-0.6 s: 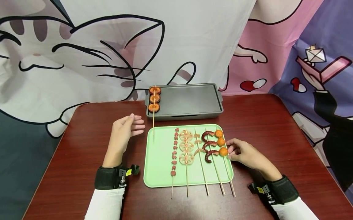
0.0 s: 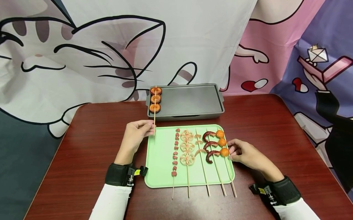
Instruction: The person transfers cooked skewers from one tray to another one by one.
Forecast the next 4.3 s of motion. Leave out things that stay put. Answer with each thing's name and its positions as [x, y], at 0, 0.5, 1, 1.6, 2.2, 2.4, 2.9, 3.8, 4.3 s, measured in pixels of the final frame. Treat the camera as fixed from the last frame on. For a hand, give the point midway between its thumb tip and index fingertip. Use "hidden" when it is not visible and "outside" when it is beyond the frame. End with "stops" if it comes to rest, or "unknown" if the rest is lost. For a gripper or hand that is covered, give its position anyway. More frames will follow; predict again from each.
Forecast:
skewer with three orange-brown mushrooms: [155, 108] [155, 108] [155, 109] [153, 109] [155, 114] [155, 116] [154, 123] [155, 136] [157, 149]
left hand: [148, 122] [152, 124] [151, 124] [150, 126] [151, 135] [152, 137] [150, 147] [151, 163] [152, 176]

